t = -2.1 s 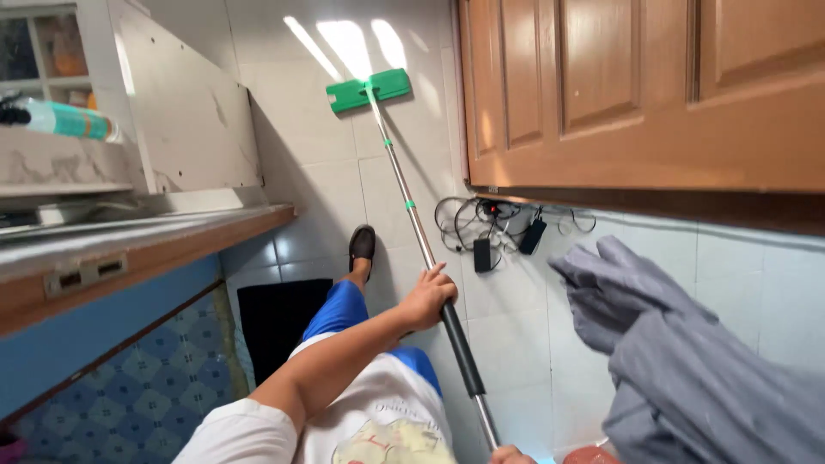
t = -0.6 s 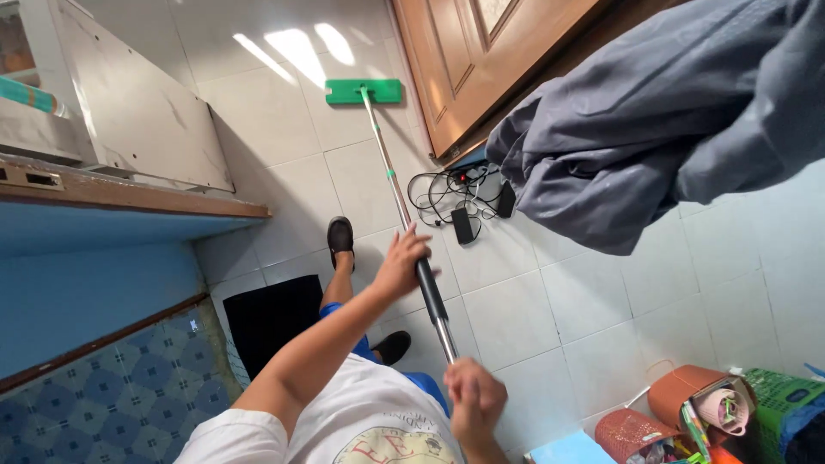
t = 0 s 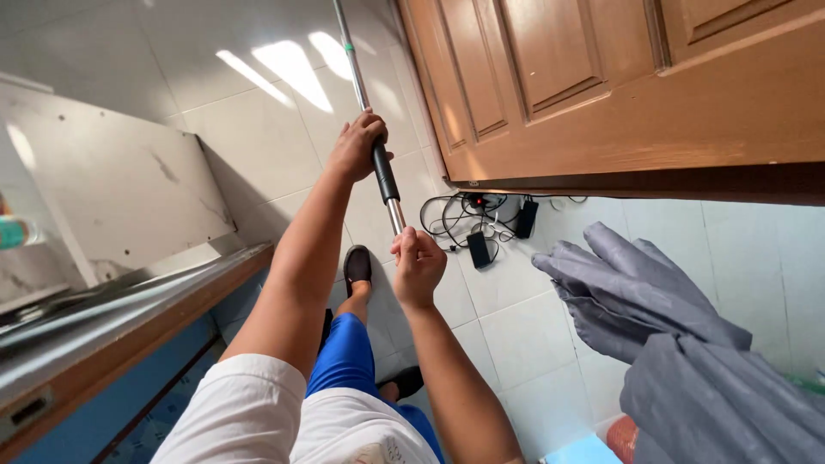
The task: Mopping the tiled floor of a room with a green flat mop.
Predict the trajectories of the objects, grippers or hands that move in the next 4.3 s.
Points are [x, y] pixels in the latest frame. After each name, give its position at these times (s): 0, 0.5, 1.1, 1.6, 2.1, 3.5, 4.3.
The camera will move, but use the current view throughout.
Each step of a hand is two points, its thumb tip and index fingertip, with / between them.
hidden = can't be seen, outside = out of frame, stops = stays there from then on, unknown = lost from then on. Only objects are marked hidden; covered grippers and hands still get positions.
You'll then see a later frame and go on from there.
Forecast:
green flat mop with metal handle: [349, 50] [391, 213] [389, 456] outside outside outside outside
left hand: [387, 158]/[381, 141] [420, 310]/[420, 295] [388, 458]/[394, 449] outside outside outside outside
right hand: [412, 229]/[398, 251] [461, 434]/[446, 453] outside outside outside outside outside

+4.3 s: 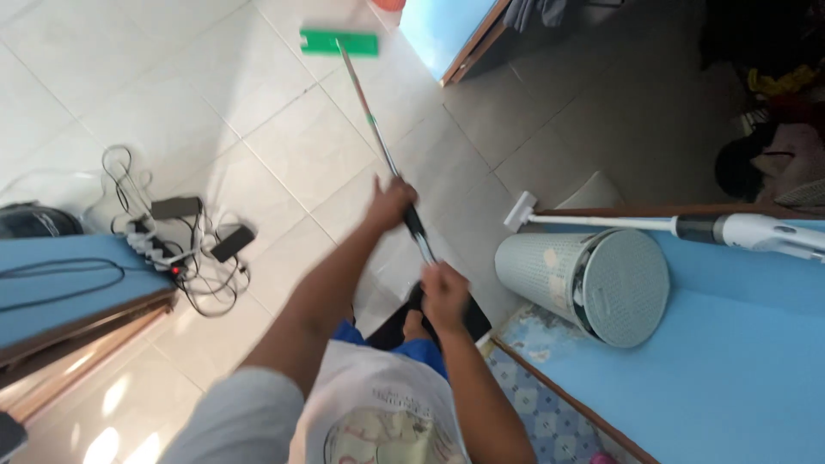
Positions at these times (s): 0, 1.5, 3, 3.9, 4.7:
green flat mop with metal handle: [371, 121] outside outside outside outside
left hand: [405, 207]/[412, 202] [391, 39]/[397, 29] [365, 75]/[364, 66] outside outside
right hand: [431, 263]/[424, 278] [446, 12]/[444, 35] [412, 68]/[433, 74] outside outside

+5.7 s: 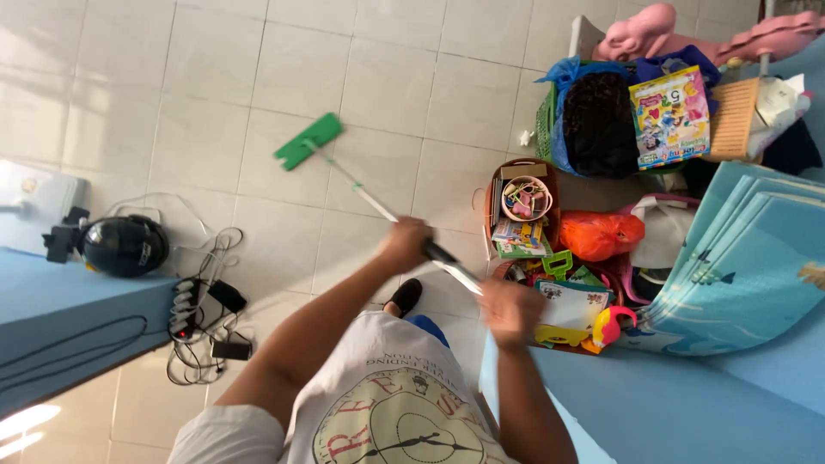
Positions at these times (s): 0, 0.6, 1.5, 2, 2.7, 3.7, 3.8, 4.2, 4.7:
green flat mop with metal handle: [358, 188] [378, 123] outside [79, 1] outside outside outside outside outside
left hand: [432, 255]/[427, 247] [468, 208]/[468, 197] [198, 56]/[186, 53] [218, 73]/[209, 66] [110, 49]/[94, 39] outside outside outside outside
right hand: [508, 296]/[507, 316] [529, 229]/[533, 250] outside/[184, 29] [178, 15]/[203, 30] outside outside outside outside outside

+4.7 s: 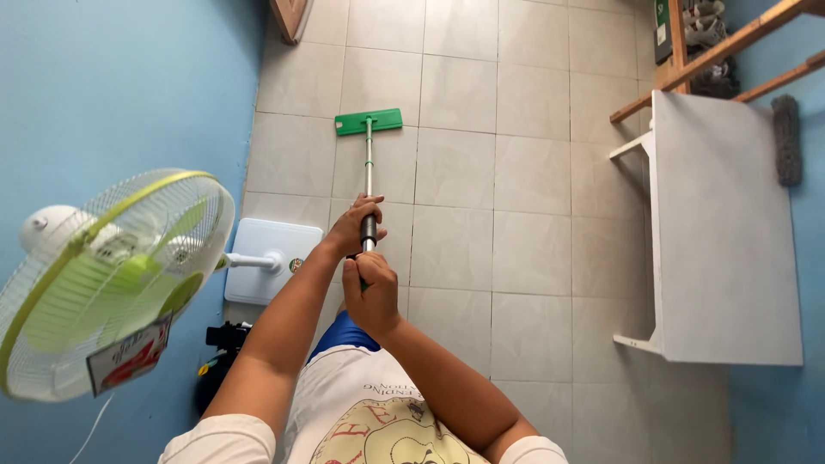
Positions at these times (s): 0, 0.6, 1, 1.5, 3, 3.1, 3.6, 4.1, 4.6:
green flat mop with metal handle: [369, 165] outside outside outside outside outside outside [494, 101] [504, 264]
left hand: [384, 231]/[377, 218] [364, 87]/[368, 78] [373, 30]/[372, 14] outside outside outside [498, 71]/[503, 58] [488, 169]/[493, 157] [492, 299]/[498, 291]
right hand: [347, 258]/[358, 279] [346, 41]/[345, 63] outside outside outside outside [556, 7]/[547, 44] [536, 148]/[526, 185] [586, 419]/[555, 395]

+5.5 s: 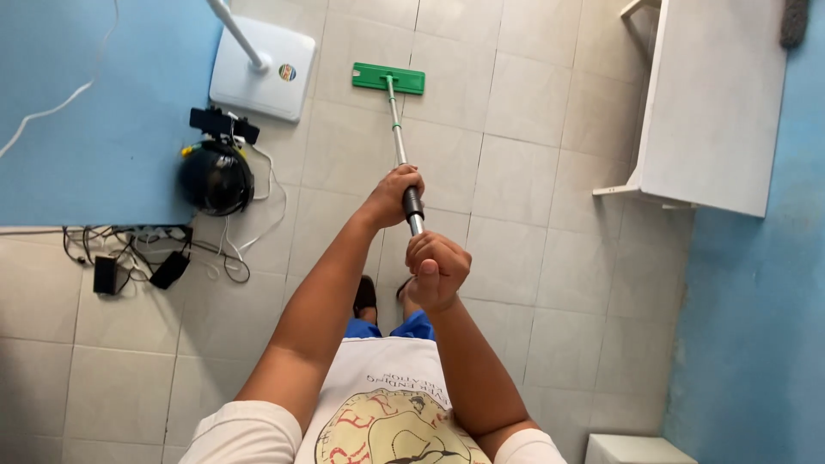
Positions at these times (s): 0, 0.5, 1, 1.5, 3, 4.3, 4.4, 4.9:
green flat mop with metal handle: [396, 129] [380, 299] [448, 456] outside outside outside outside outside
left hand: [422, 207]/[417, 194] [415, 324]/[410, 316] [454, 456]/[458, 454] outside outside outside outside outside
right hand: [430, 259]/[422, 271] outside outside outside outside outside outside outside

